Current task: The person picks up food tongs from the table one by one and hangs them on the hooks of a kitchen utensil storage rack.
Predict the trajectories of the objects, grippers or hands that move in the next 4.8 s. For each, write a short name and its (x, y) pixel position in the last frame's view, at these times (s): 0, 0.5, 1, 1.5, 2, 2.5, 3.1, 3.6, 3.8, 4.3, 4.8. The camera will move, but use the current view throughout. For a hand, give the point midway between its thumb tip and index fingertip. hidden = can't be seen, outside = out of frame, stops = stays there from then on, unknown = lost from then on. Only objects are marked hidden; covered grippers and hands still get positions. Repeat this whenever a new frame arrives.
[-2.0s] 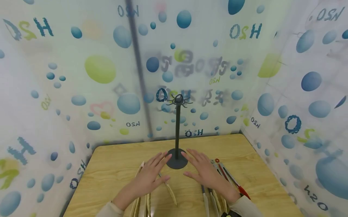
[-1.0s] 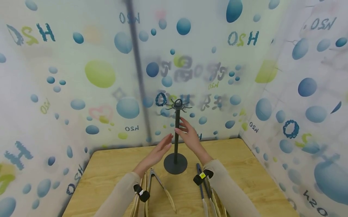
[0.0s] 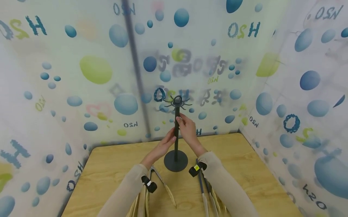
black utensil rack with hooks: (177, 135) (179, 139) stops
pale pink tongs: (136, 203) (136, 203) (136, 203) (136, 203) (136, 203) (136, 203) (139, 192) (137, 192) (138, 191) (138, 183) (141, 175)
left hand: (173, 131) (175, 136) (176, 140) (170, 144) (143, 162) (128, 178) (126, 186) (125, 187) (125, 187) (123, 185) (121, 172)
right hand: (174, 114) (176, 118) (177, 122) (183, 127) (186, 138) (186, 129) (186, 110) (180, 106) stops

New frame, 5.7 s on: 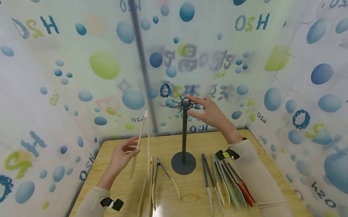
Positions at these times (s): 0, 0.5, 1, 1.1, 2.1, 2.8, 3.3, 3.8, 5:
pale pink tongs: (143, 146) (154, 137) (159, 133) (160, 133) (166, 134) (169, 134) (173, 133) (174, 132) (174, 130)
left hand: (136, 144) (147, 136) (151, 134) (152, 134) (157, 135) (161, 135) (165, 135) (167, 137) (168, 139)

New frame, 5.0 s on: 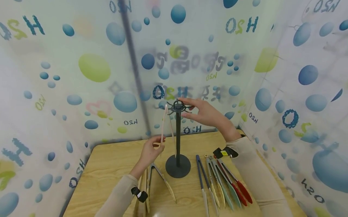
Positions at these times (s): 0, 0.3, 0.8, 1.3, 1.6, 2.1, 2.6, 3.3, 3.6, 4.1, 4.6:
cream white tongs: (144, 187) (144, 187) (144, 187) (144, 187) (144, 187) (144, 187) (145, 188) (145, 188) (144, 187) (141, 182) (138, 169)
left hand: (162, 142) (162, 141) (162, 142) (160, 140) (152, 143) (143, 160) (138, 176) (137, 179) (136, 178) (133, 174) (131, 162)

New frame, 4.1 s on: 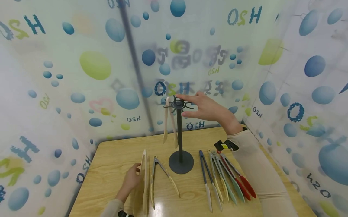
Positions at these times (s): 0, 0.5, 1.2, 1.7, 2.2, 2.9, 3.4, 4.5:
cream white tongs: (143, 178) (139, 166) (142, 151) (148, 138) (153, 133) (158, 130) (160, 130) (163, 130)
left hand: (136, 170) (134, 158) (136, 144) (142, 132) (148, 128) (153, 125) (155, 125) (157, 126)

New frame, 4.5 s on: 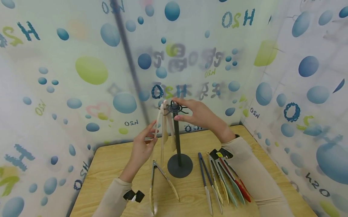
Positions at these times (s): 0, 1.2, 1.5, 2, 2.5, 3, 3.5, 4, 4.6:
cream white tongs: (159, 133) (165, 131) (166, 131) (167, 130) (167, 130) (164, 128) stops
left hand: (154, 129) (158, 131) (159, 131) (160, 132) (160, 133) (158, 135) (154, 138) (152, 142) (154, 157)

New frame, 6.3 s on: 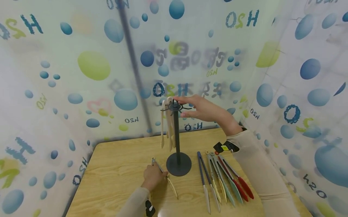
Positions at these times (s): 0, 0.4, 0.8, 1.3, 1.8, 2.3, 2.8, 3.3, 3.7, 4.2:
steel tongs with yellow tips: (158, 179) (157, 177) (153, 168) (151, 148) (154, 140) (157, 138) (159, 138) (163, 139) (166, 138) (168, 136)
left hand: (158, 169) (156, 169) (153, 159) (149, 144) (151, 137) (154, 136) (156, 136) (160, 136) (162, 135) (163, 134)

